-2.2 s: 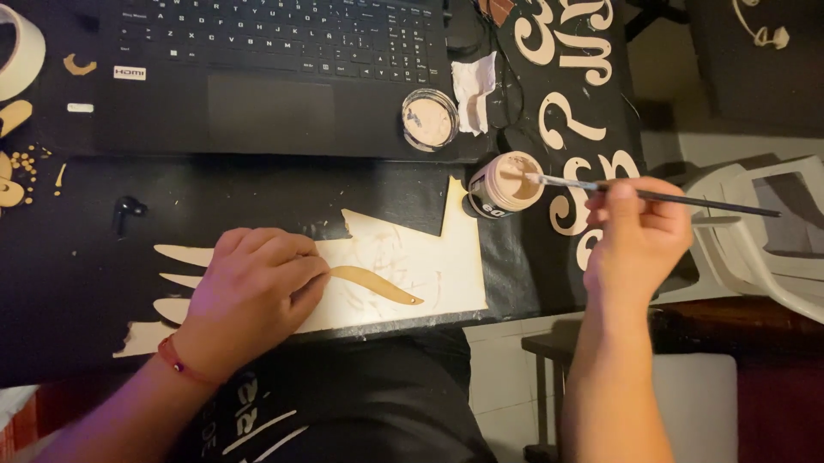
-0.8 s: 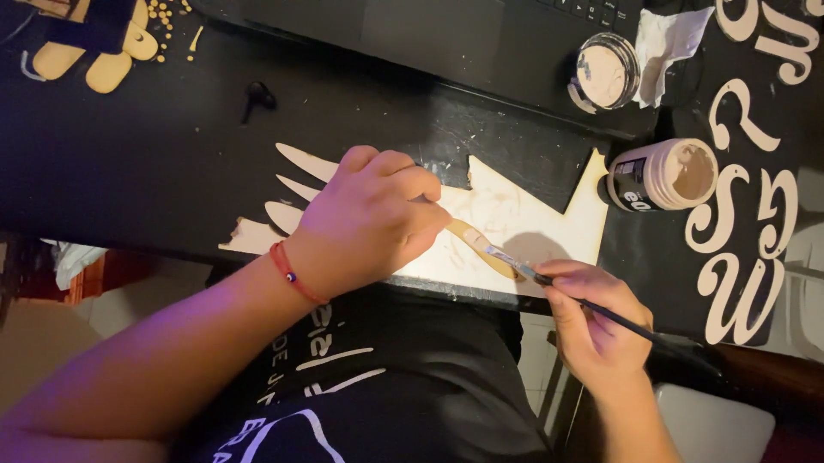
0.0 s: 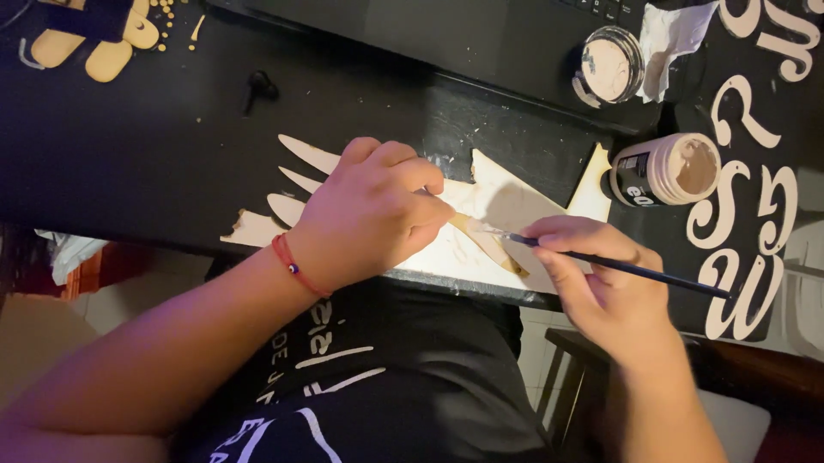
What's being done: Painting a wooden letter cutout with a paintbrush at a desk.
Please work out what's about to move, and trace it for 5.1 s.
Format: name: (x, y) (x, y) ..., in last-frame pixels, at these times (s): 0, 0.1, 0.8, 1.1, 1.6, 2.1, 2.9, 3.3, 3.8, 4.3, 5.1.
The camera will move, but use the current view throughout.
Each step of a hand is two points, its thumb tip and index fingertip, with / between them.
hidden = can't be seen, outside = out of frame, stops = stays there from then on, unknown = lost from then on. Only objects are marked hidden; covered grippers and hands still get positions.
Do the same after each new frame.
black-handled paintbrush: (603, 261) (623, 267) (669, 276) (635, 283) (644, 286) (648, 281) (655, 290) (680, 300) (665, 298) (645, 296) (632, 296)
right hand: (545, 254)/(546, 247) (556, 259)/(555, 253) (587, 270)/(584, 264) (576, 284)/(575, 274) (584, 291)/(581, 279) (588, 284)/(585, 274) (591, 287)/(589, 281) (613, 296)/(611, 292) (609, 298)/(604, 296) (580, 297)/(580, 290) (574, 295)/(576, 289)

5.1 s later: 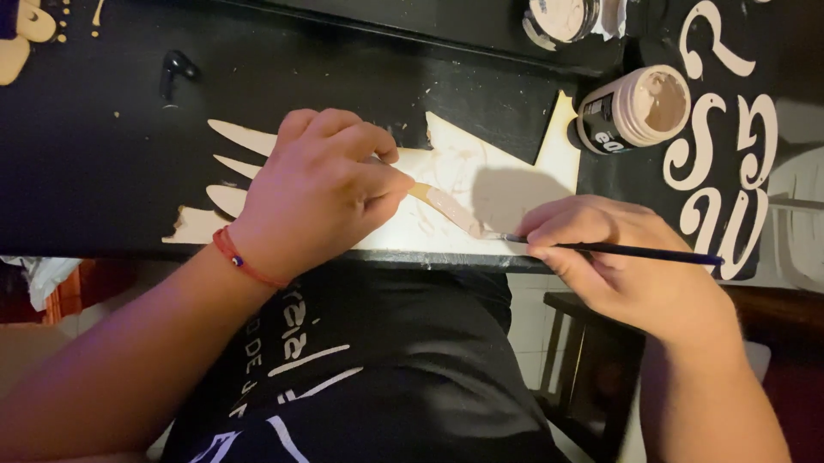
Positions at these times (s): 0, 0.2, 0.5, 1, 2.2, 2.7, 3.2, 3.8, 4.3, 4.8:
black-handled paintbrush: (600, 247) (639, 251) (618, 248) (638, 206) (666, 277) (650, 262) (633, 220) (576, 145) (550, 208) (550, 215)
slim wavy wooden letter cutout: (449, 208) (452, 210) (453, 211) (442, 208) (468, 224) (462, 218) (451, 209) (452, 211) (440, 239) (433, 246)
left hand: (379, 173)/(374, 204) (379, 175)/(376, 202) (377, 172)/(372, 203) (392, 181)/(373, 197) (456, 191)/(471, 173) (422, 269)/(412, 235) (413, 262)/(387, 236) (416, 263)/(392, 230) (408, 272)/(393, 239) (397, 261)/(384, 255)
right hand: (541, 254)/(542, 247) (569, 261)/(565, 254) (557, 258)/(554, 248) (564, 217)/(580, 204) (620, 262)/(643, 265) (617, 246)/(630, 248) (584, 197)/(588, 200) (587, 135)/(568, 140) (588, 205)/(566, 207) (588, 211)/(565, 217)

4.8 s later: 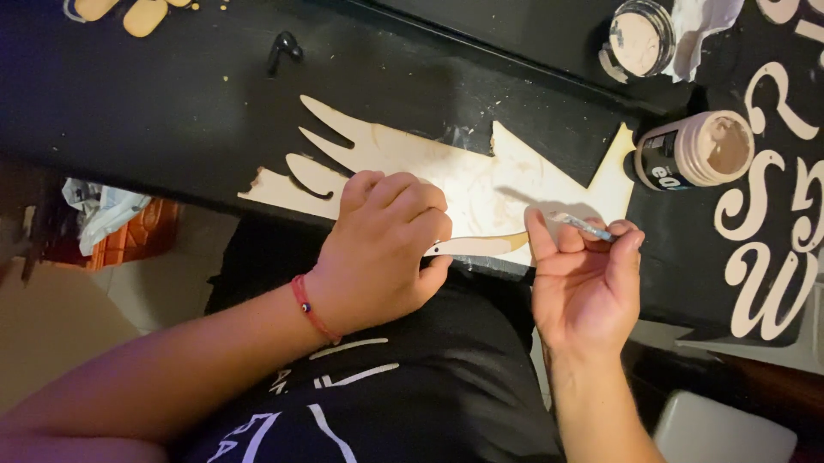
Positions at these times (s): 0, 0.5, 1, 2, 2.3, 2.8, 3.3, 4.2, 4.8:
black-handled paintbrush: (599, 233) (678, 258) (654, 268) (691, 285) (661, 276) (672, 260) (686, 255) (713, 283) outside
slim wavy wooden letter cutout: (476, 246) (485, 225) (484, 226) (485, 224) (486, 224) (485, 223) (487, 223) (488, 222) (502, 225)
left hand: (441, 253)/(433, 243) (437, 228)/(431, 224) (435, 226)/(434, 223) (435, 223)/(437, 221) (433, 222)/(436, 221) (433, 223)/(437, 221) (433, 224)/(437, 221) (434, 224)/(436, 221) (463, 245)/(462, 221)
right hand: (639, 234)/(614, 237) (634, 227)/(634, 237) (577, 232)/(583, 239) (606, 241)/(612, 248) (588, 239)/(592, 247) (601, 227)/(607, 233) (610, 220)/(619, 228) (626, 239)/(632, 246) outside

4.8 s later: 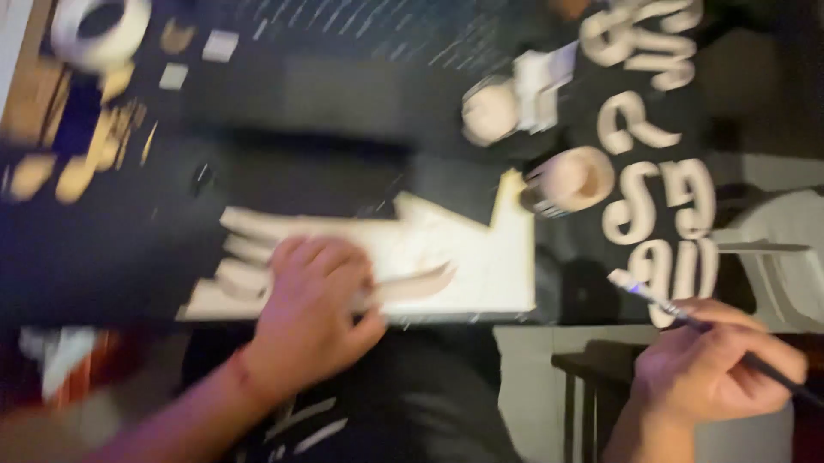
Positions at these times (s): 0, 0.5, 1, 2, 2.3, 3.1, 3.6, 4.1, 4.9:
black-handled paintbrush: (724, 340) (823, 416) (758, 415) (750, 425) (748, 379) (725, 181) (676, 176) (738, 207) (533, 269)
slim wavy wooden letter cutout: (409, 286) (625, 139) (672, 102) (683, 111) stops
hook-shaped wooden letter cutout: (639, 118) (639, 118) (639, 118) (754, 84) (481, 230) (430, 250) (430, 243) (428, 245) (419, 247)
left hand: (376, 312)/(368, 293) (642, 138)/(634, 121) (679, 95)/(667, 93) (801, 53)/(754, 56) (454, 249)/(466, 222) (383, 279)/(391, 259) (382, 275)/(389, 255) (386, 278)/(388, 254) (378, 275)/(378, 266)
right hand: (737, 321)/(732, 341) outside/(814, 409) (781, 420)/(753, 409) (765, 433)/(731, 426) (736, 354)/(745, 366) (668, 172)/(665, 175) (628, 165)/(627, 170) (710, 190)/(701, 201) (486, 245)/(492, 243)

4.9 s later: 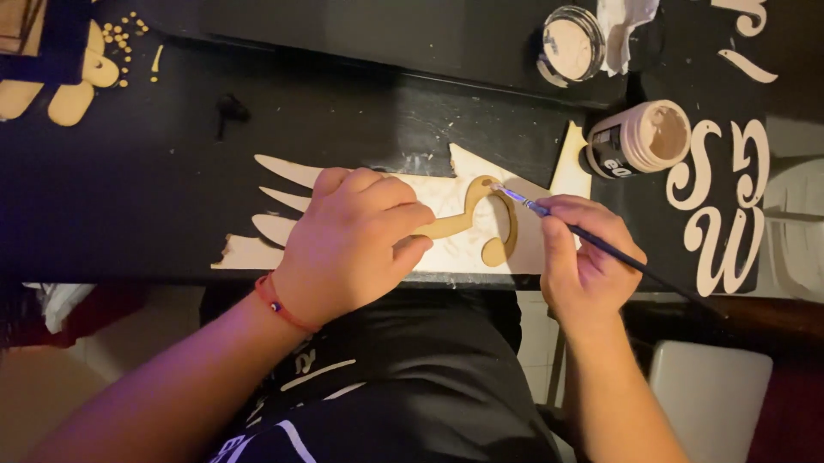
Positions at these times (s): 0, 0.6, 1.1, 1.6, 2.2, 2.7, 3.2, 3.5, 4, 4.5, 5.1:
black-handled paintbrush: (605, 247) (600, 261) (590, 239) (590, 243) (597, 241) (597, 280) (617, 222) (618, 197) (635, 201) (609, 211) (630, 202)
right hand: (550, 217)/(555, 214) (538, 225)/(544, 222) (539, 214)/(547, 214) (531, 218)/(536, 218) (528, 221)/(531, 223) (525, 251)/(528, 251) (543, 210)/(555, 210) (551, 184)/(561, 190) (563, 185)/(574, 191) (543, 195)/(557, 200) (565, 182)/(576, 192)

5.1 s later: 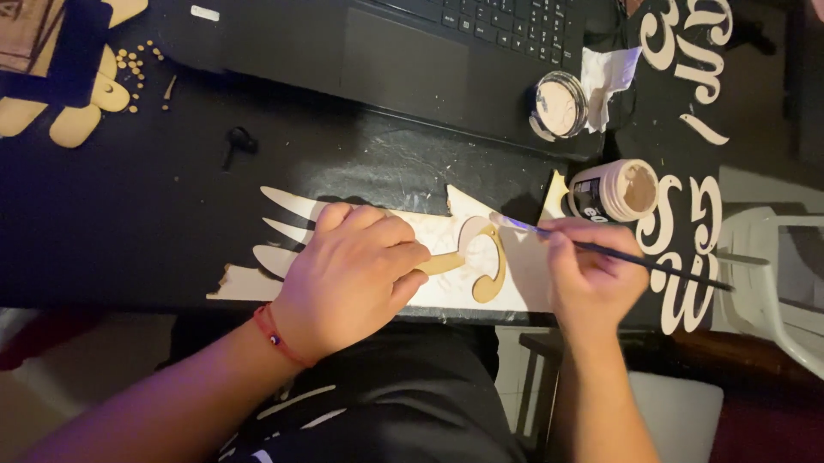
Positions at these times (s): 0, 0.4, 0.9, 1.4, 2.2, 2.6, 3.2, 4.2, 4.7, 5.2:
black-handled paintbrush: (612, 253) (606, 257) (601, 258) (604, 251) (601, 246) (610, 245) (627, 268) (635, 290) (619, 312) (626, 276)
right hand: (554, 231)/(563, 241) (550, 233)/(557, 241) (545, 239)/(554, 245) (539, 235)/(546, 243) (544, 231)/(551, 240) (550, 229)/(555, 238) (567, 245)/(573, 255) (565, 270)/(577, 275) (556, 290)/(568, 292) (558, 266)/(566, 274)

